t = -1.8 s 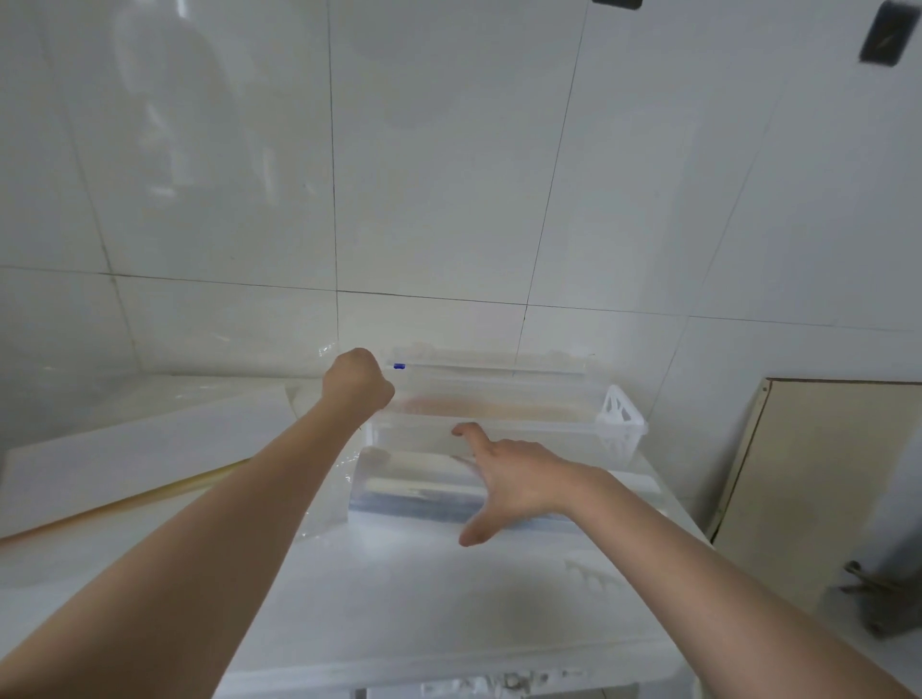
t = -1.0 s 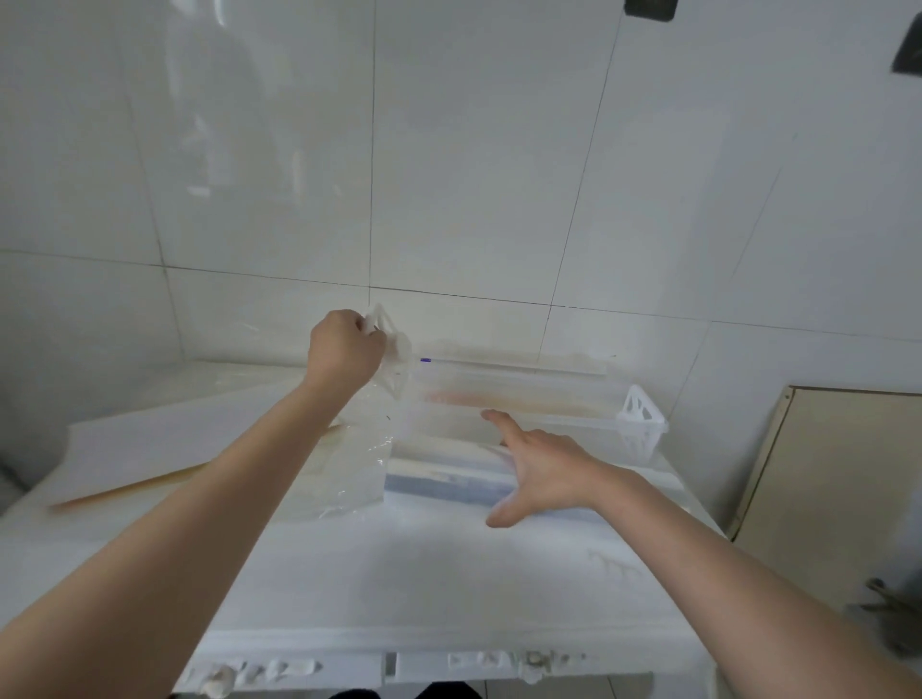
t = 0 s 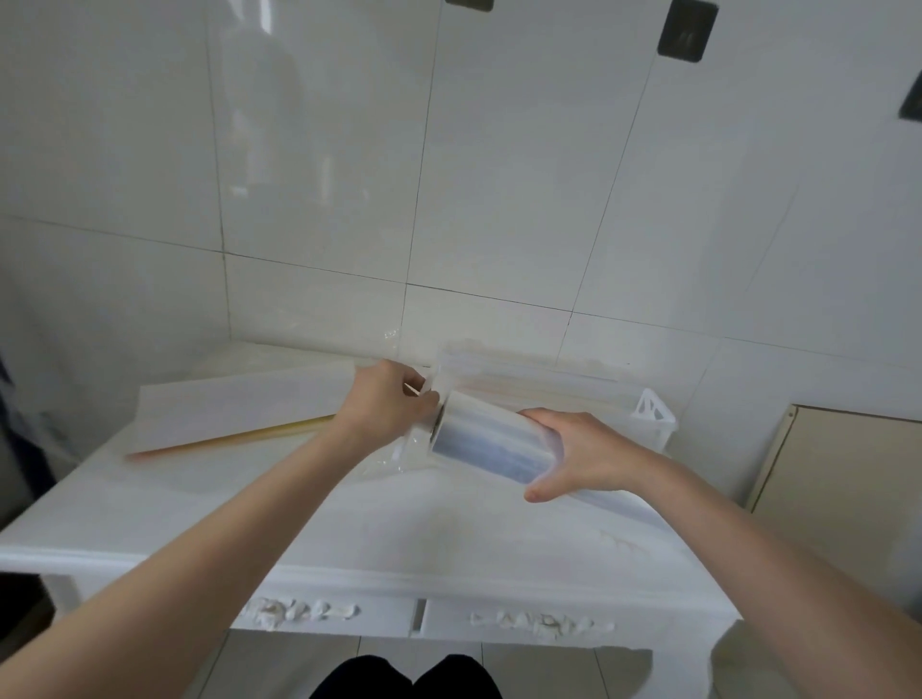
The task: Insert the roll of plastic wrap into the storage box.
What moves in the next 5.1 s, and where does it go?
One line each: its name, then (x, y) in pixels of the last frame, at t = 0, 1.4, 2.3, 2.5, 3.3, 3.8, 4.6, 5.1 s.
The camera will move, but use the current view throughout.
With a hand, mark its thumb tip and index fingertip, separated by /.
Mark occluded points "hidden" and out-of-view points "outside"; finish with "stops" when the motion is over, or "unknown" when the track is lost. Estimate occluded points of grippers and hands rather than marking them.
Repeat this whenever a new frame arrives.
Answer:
roll of plastic wrap: (547, 457) (532, 468) (542, 477) stops
white plastic roll end holder: (413, 418) (410, 460) (406, 482) stops
white plastic roll end holder: (653, 418) (653, 418) (652, 424) (650, 419) (652, 419) (638, 405) (719, 420) (706, 496)
left hand: (431, 392)/(429, 402) (425, 379)/(405, 418) (522, 439)/(498, 439) (523, 439)/(500, 439) (524, 441)/(502, 439) (527, 437)/(511, 413) (539, 441)/(505, 447) (530, 470)/(511, 434)
right hand: (526, 495)/(515, 410) (508, 501)/(491, 428) (654, 400)/(661, 403) (671, 406)/(666, 408) (670, 407)/(674, 402) (663, 398)/(659, 401) (736, 410)/(738, 427) (708, 484)/(719, 493)

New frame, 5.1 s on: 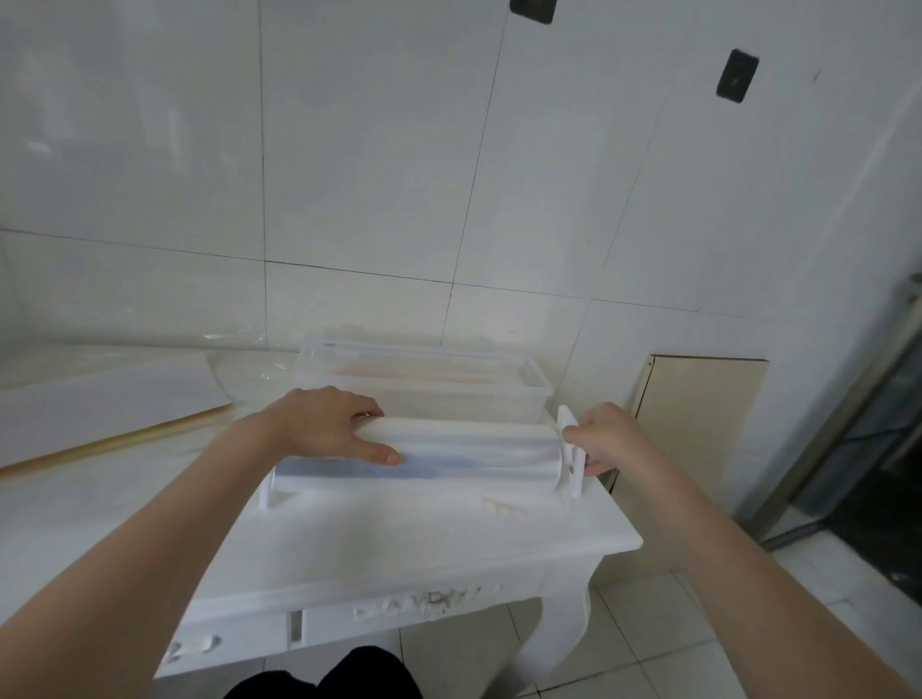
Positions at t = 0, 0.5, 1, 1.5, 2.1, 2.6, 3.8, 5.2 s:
roll of plastic wrap: (418, 450) (420, 453) (420, 452) (420, 450) (425, 450) (426, 448) (445, 341) (434, 356)
white plastic roll end holder: (268, 486) (268, 486) (268, 486) (268, 486) (274, 473) (274, 477) (307, 350) hidden
white plastic roll end holder: (571, 451) (568, 453) (563, 454) (560, 455) (558, 454) (558, 454) (574, 356) (544, 372)
left hand: (404, 452)/(388, 416) (402, 453)/(387, 416) (404, 460)/(387, 416) (408, 462)/(397, 421) (281, 374)/(276, 376) (303, 417)/(307, 432) (327, 314)/(326, 310) unknown
right hand: (575, 438)/(582, 446) (573, 445)/(559, 439) (572, 454)/(564, 446) (559, 436)/(545, 437) (540, 439)/(541, 450) (543, 440)/(543, 444) (550, 332)/(554, 332) (525, 331)/(529, 339)

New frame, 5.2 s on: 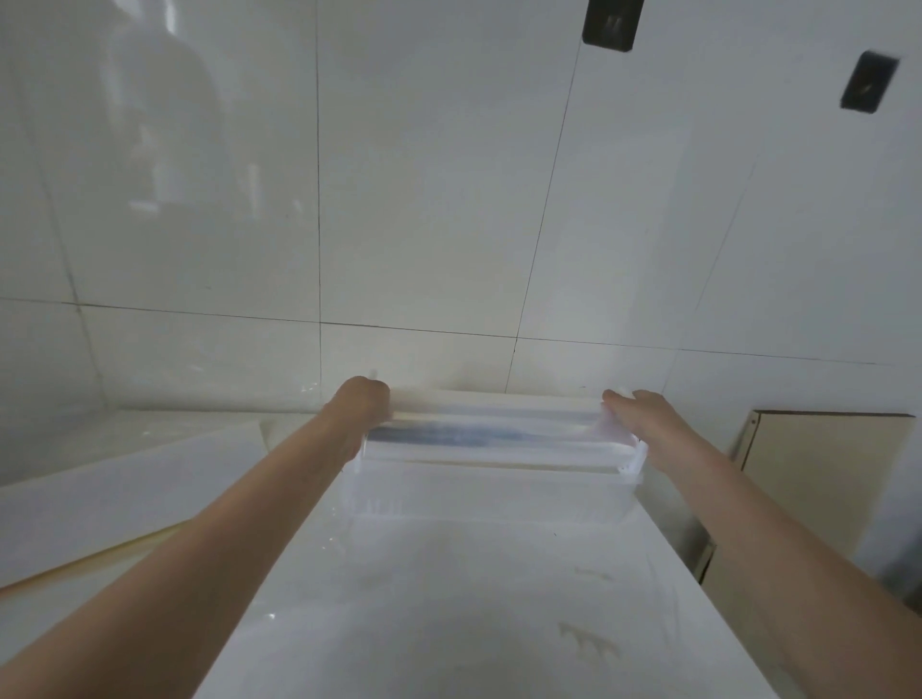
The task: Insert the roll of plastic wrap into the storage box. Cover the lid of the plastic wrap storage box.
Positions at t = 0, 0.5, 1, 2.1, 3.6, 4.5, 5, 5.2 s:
roll of plastic wrap: (497, 428) (492, 444) (491, 460) (489, 463) stops
white plastic roll end holder: (631, 453) (620, 462) (612, 465) (613, 465) (626, 493) stops
clear storage box lid with blue slide cutter: (487, 418) (487, 418) (487, 418) (487, 418) (488, 398) (491, 422) (493, 441) (496, 444)
right hand: (606, 400)/(609, 410) (596, 422)/(597, 430) (613, 434)/(608, 443) (607, 431)/(590, 442) (597, 406)/(598, 428) (616, 411)/(608, 413) (583, 458)/(571, 445) (578, 480)/(569, 447)

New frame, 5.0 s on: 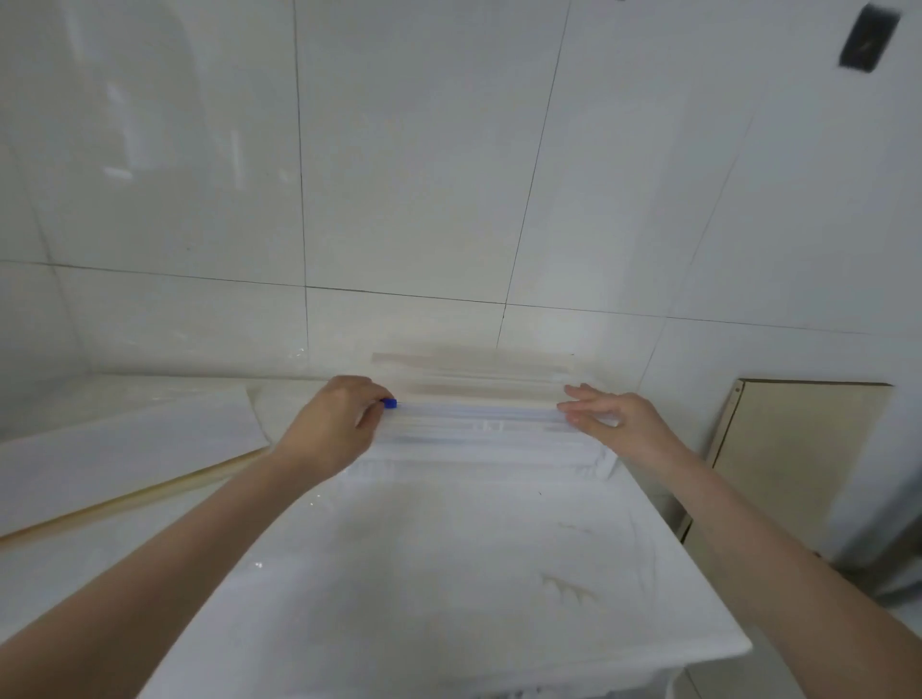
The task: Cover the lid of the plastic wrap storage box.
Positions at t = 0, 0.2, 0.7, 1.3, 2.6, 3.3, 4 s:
left hand: (374, 399)/(389, 398) (392, 421)/(395, 394) (390, 438)/(390, 397) (387, 439)/(384, 398) (386, 430)/(384, 406) (366, 392)/(379, 394) (410, 392)/(409, 396)
right hand: (568, 419)/(557, 407) (563, 439)/(555, 409) (573, 450)/(561, 409) (567, 446)/(561, 412) (570, 441)/(561, 410) (492, 403)/(492, 407) (499, 404)/(494, 398)

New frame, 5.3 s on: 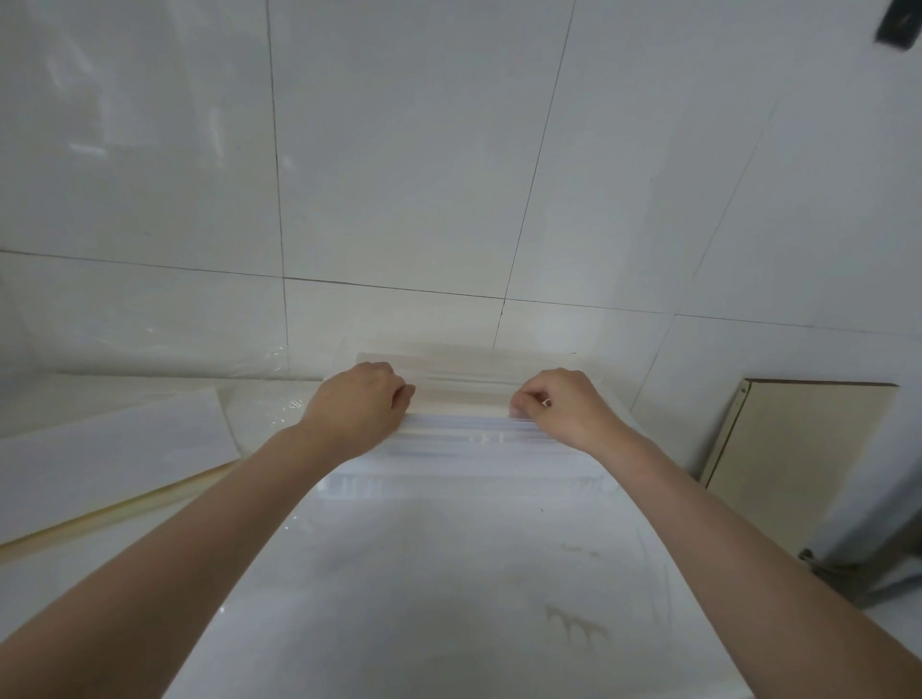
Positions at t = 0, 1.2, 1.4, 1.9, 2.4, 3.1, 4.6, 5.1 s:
left hand: (408, 378)/(387, 406) (398, 389)/(400, 395) (398, 391)/(402, 402) (399, 389)/(400, 399) (399, 386)/(398, 403) (387, 408)/(394, 411) (357, 399)/(354, 408) (360, 391)/(369, 404)
right hand: (533, 397)/(521, 417) (521, 405)/(528, 402) (535, 397)/(529, 404) (517, 406)/(529, 410) (538, 413)/(535, 412) (556, 417)/(552, 422) (590, 412)/(577, 414) (598, 402)/(591, 405)

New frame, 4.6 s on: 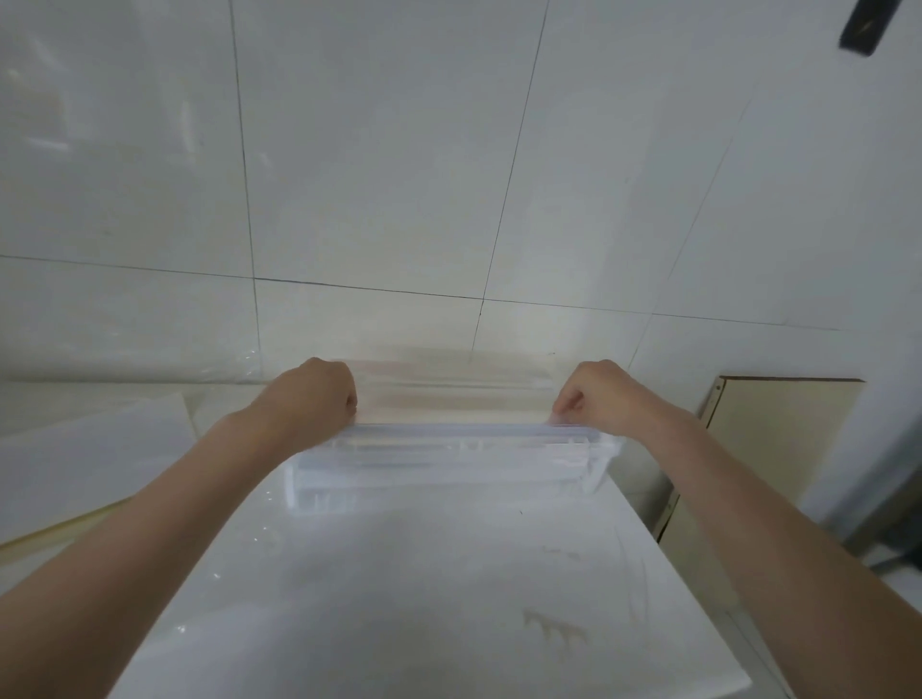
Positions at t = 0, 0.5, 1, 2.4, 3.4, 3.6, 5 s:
left hand: (330, 403)/(326, 413) (333, 394)/(343, 408) (329, 396)/(341, 407) (333, 397)/(343, 412) (335, 395)/(349, 405) (336, 393)/(350, 405) (330, 397)/(338, 406)
right hand: (568, 412)/(555, 414) (576, 402)/(569, 405) (573, 404)/(577, 408) (569, 405)/(552, 410) (563, 416)/(558, 416) stops

